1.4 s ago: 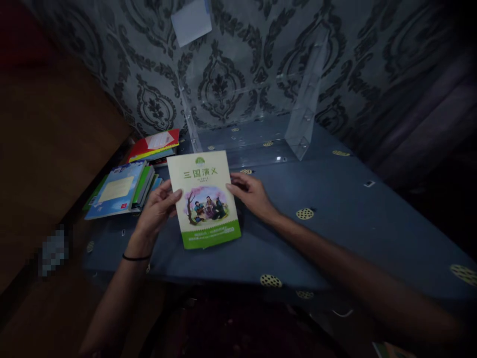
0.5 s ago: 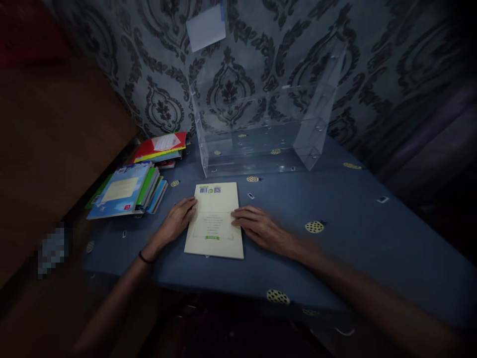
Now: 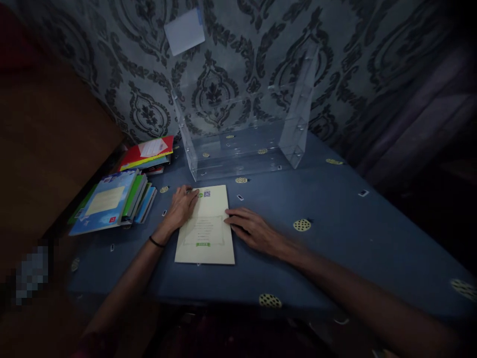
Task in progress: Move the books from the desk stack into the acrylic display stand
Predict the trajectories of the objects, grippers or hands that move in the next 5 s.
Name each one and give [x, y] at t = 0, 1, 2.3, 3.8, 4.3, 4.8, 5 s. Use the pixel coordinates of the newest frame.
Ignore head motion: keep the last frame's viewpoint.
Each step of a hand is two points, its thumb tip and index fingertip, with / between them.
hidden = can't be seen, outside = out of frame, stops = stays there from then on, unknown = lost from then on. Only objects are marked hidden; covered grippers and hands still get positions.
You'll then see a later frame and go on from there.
cream and green paperback book: [206, 224] [206, 222] [203, 229] [218, 192] [221, 190] [221, 190] [216, 159]
left hand: [195, 197]/[199, 192] [219, 205]/[227, 203] [171, 241]/[184, 229] [179, 166]/[187, 185] [193, 185]/[199, 198] [190, 186]/[201, 195] [186, 157]/[198, 172]
right hand: [230, 226]/[220, 224] [238, 211]/[226, 203] [228, 227]/[219, 222] [233, 186]/[225, 175] [236, 193]/[230, 188] [232, 197]/[230, 193] [231, 166]/[228, 163]

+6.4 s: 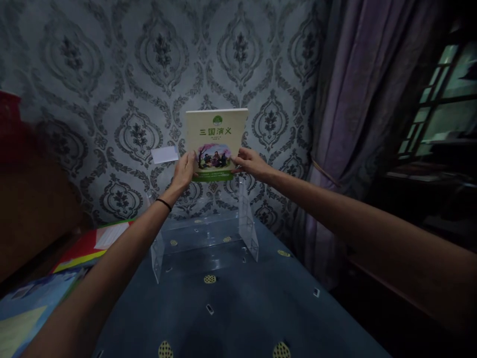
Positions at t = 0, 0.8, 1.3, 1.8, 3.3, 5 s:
cream and green paperback book: [215, 147] [222, 167] stops
left hand: [194, 148]/[196, 162] [203, 167]/[203, 173] [204, 166]/[203, 177] [204, 167]/[204, 179] [206, 170]/[205, 176] unknown
right hand: [227, 159]/[226, 155] [238, 169]/[237, 169] [236, 167]/[235, 168] [238, 167]/[232, 167] [239, 168]/[235, 166] [235, 169]/[232, 166]

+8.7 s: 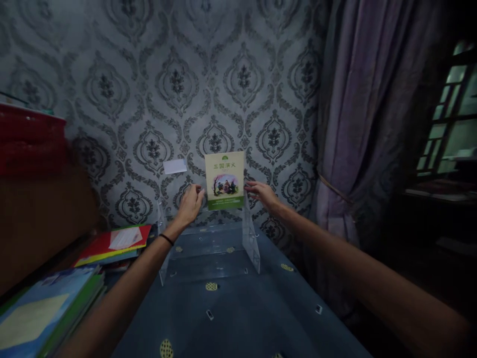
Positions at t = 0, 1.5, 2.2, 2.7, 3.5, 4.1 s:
blue fairy tale book: [34, 316] [30, 331] outside [159, 334] outside outside
left hand: [202, 191]/[202, 191] outside outside [141, 267]/[133, 280] [146, 314]/[152, 307] [149, 310]/[156, 303]
right hand: [250, 188]/[246, 185] outside [166, 318]/[162, 313] outside outside/[163, 357] [157, 343]/[151, 329]

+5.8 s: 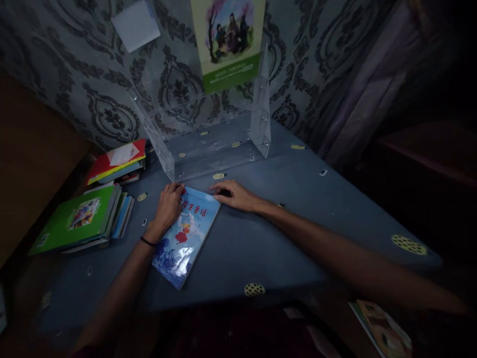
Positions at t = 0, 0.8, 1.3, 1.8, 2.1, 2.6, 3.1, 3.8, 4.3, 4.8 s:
blue fairy tale book: [185, 233] [181, 232] [179, 228] [183, 229] [182, 229] [180, 228] [177, 229] [178, 227] [175, 225] [175, 224]
left hand: [177, 196]/[187, 188] [211, 215]/[225, 208] [206, 235]/[219, 219] [184, 200]/[187, 191] [173, 205]/[181, 194] [149, 234]/[158, 221] [189, 225]/[204, 219] [174, 269]/[190, 259] [183, 273]/[189, 260] [180, 277]/[191, 271]
right hand: [214, 196]/[207, 191] [218, 193]/[206, 190] [213, 204]/[204, 203] [212, 205]/[202, 205] [211, 207]/[203, 205] [210, 207]/[203, 205] [210, 207]/[202, 206] [209, 210]/[202, 208] [207, 211]/[200, 207] [196, 264]/[193, 266]

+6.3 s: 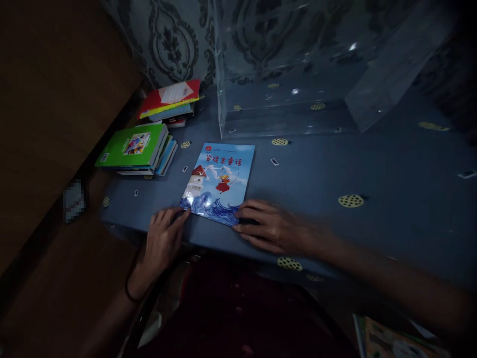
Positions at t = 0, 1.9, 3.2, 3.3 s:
blue fairy tale book: [219, 181] [223, 181] [227, 195] [227, 195]
left hand: [180, 223]/[194, 211] [208, 165]/[205, 162] [196, 183]/[212, 182] [203, 174]/[214, 169]
right hand: [243, 234]/[233, 232] [245, 200]/[247, 190] [261, 191]/[250, 193] [244, 185]/[239, 187]

